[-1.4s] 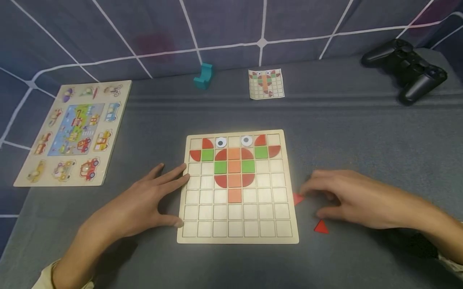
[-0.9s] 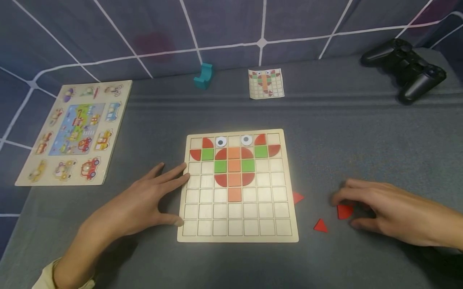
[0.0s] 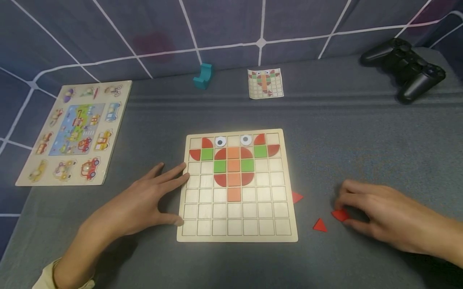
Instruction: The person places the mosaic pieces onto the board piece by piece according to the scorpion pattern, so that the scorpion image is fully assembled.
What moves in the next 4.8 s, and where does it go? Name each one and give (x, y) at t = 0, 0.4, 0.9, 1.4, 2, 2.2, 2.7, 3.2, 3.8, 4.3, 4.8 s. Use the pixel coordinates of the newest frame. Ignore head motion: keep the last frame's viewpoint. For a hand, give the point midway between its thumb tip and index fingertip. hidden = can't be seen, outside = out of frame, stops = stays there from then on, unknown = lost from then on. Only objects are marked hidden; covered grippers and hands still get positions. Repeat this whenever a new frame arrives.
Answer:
red quarter-circle mosaic piece: (341, 215) (335, 213) (294, 207) (250, 211) (234, 211) stops
right hand: (343, 224) (329, 218) (291, 209) (250, 215) (235, 215) (234, 214) (236, 217) (241, 214) (281, 211) (297, 209) (300, 209)

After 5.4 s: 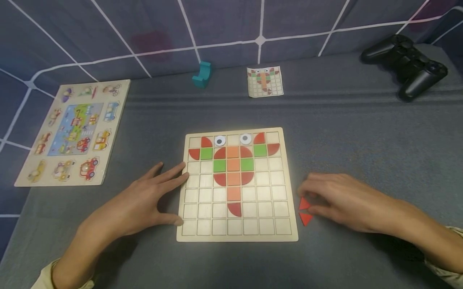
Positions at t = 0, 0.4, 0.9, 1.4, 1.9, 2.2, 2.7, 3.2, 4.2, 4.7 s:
red triangle mosaic piece: (304, 204) (303, 202) (280, 199) (251, 209) stops
right hand: (303, 210) (303, 208) (281, 205) (254, 214) (253, 217) (253, 220) (251, 222) (251, 219) (300, 224) (305, 220)

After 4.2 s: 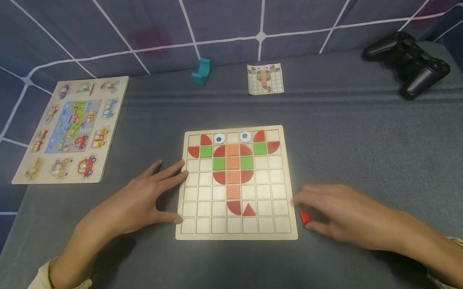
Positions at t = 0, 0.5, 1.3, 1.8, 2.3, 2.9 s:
red triangle mosaic piece: (305, 217) (308, 211) (289, 213) (258, 222) (249, 224) (248, 222)
right hand: (300, 223) (305, 219) (284, 217) (252, 225) (243, 225) (245, 222)

